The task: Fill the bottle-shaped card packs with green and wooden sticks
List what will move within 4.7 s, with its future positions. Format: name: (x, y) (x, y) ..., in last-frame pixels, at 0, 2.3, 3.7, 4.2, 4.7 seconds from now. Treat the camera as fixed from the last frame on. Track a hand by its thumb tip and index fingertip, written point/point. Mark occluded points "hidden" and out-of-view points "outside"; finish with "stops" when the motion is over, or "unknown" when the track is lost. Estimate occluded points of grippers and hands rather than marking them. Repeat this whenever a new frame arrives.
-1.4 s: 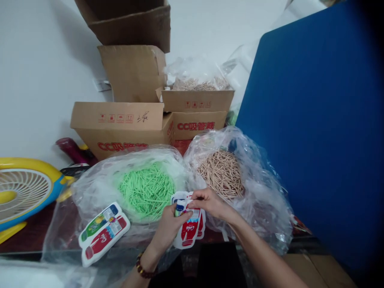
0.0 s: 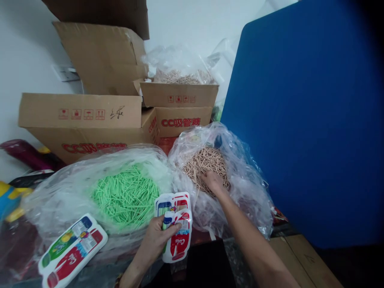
bottle-shaped card pack: (176, 236) (175, 242) (179, 231) (173, 223) (171, 218)
bunch of wooden sticks: hidden (211, 184) (193, 196) (179, 212) hidden
left hand: (181, 224)/(181, 222) (179, 225)/(178, 224) (183, 222)/(184, 217) (177, 210)/(178, 208) (166, 206)/(164, 202)
right hand: (202, 175)/(204, 177) (211, 183)/(209, 184) (188, 201)/(185, 199) (184, 200)/(175, 189) (174, 216)/(173, 207)

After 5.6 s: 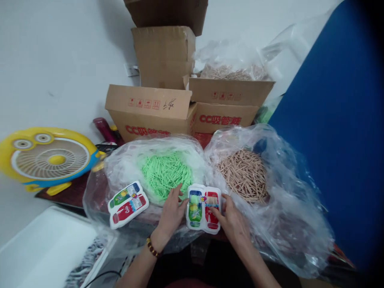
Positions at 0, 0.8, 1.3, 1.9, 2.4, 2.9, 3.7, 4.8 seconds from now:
bottle-shaped card pack: (204, 209) (195, 211) stops
bottle-shaped card pack: (128, 205) (128, 205) (128, 203) (121, 199) (123, 203) (124, 207) (127, 214) (130, 223)
left hand: (187, 199)/(185, 186) (130, 191)/(127, 186) (129, 189)/(128, 187) (116, 186)/(117, 187) unknown
right hand: (214, 208)/(222, 197) (235, 184)/(234, 188) (180, 188)/(180, 191) (168, 189)/(167, 187) (174, 197)/(174, 194) (174, 194)/(174, 191) (172, 181)/(172, 184) (164, 190)/(164, 190)

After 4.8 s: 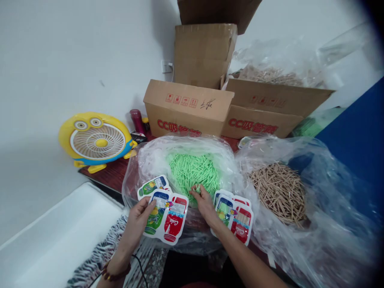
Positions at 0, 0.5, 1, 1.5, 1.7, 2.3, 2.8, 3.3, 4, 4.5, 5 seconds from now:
bottle-shaped card pack: (166, 216) (169, 226) (170, 225) (198, 233) (204, 233) (203, 231) (210, 238) (208, 221) (201, 206) (194, 196) (206, 198)
bunch of green sticks: (196, 189) (199, 184) (199, 190) (216, 185) (217, 189) (208, 192) (220, 192) (203, 199) hidden hidden hidden
left hand: (157, 203)/(158, 198) (163, 209)/(163, 203) (165, 209)/(166, 204) (192, 210)/(191, 214) (199, 208)/(197, 210) (199, 206)/(191, 215) (201, 209)/(199, 220) (199, 203)/(195, 210) (188, 193)/(191, 196) (182, 187)/(185, 189) (201, 193)/(201, 190)
right hand: (194, 189)/(193, 189) (196, 182)/(198, 187) (196, 191)/(194, 193) (218, 178)/(218, 177) (218, 182)/(216, 182) (206, 193)/(207, 198) (224, 183)/(220, 184) (207, 188)/(201, 189) (192, 176)/(184, 179) (193, 177)/(192, 176) (207, 185)/(207, 188)

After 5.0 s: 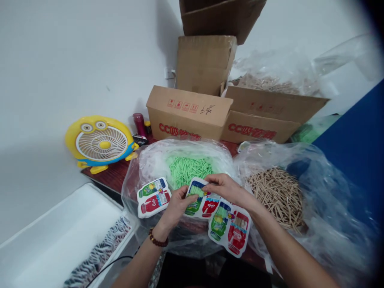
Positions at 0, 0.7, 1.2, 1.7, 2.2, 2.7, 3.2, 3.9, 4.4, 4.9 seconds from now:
bottle-shaped card pack: (203, 200) (221, 211) (229, 228) (241, 236) (237, 233) (231, 230) stops
left hand: (199, 196)/(199, 193) (222, 206)/(219, 196) (237, 219)/(235, 215) (249, 228)/(247, 228) (245, 224)/(241, 225) (237, 220)/(233, 219) stops
right hand: (204, 188)/(205, 190) (223, 196)/(224, 199) (236, 211)/(237, 213) (255, 212)/(251, 216) (284, 205)/(284, 203) (285, 206)/(282, 205) (282, 202)/(278, 202) (290, 200)/(288, 201) (280, 205)/(277, 202) (273, 205)/(270, 205)

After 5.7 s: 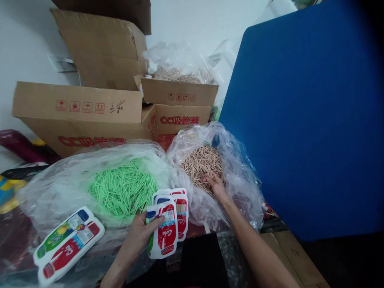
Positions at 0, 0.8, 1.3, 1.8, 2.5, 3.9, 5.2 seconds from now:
bottle-shaped card pack: (162, 230) (165, 231) (186, 221) (188, 218) (187, 217) (194, 188) (187, 186)
bunch of wooden sticks: (208, 178) (213, 173) (204, 178) (203, 181) (201, 183) (199, 180) hidden
left hand: (166, 217)/(166, 213) (169, 217)/(171, 216) (192, 210)/(193, 207) (192, 207)/(192, 203) (192, 207)/(193, 205) (197, 183)/(196, 183) (191, 184)/(191, 180)
right hand: (207, 177)/(206, 176) (212, 169)/(211, 169) (207, 172)/(205, 170) (204, 178)/(203, 175) (201, 177)/(201, 176) (198, 165)/(192, 167) (192, 185)/(190, 179)

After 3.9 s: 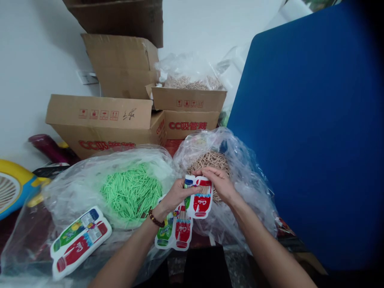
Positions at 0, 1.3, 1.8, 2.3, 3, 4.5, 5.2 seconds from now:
bottle-shaped card pack: (198, 196) (191, 193) (186, 198) (184, 203) (183, 207) (176, 218) (173, 223)
left hand: (202, 190)/(200, 190) (195, 192)/(195, 187) (191, 194)/(190, 192) (189, 203)/(189, 197) (190, 205)/(189, 202) (184, 216)/(186, 221) (184, 218)/(182, 221)
right hand: (203, 172)/(197, 174) (195, 192)/(195, 185) (191, 199)/(189, 190) (189, 204)/(188, 194) (186, 208)/(188, 199) (190, 201)/(191, 208) (185, 196)/(184, 201)

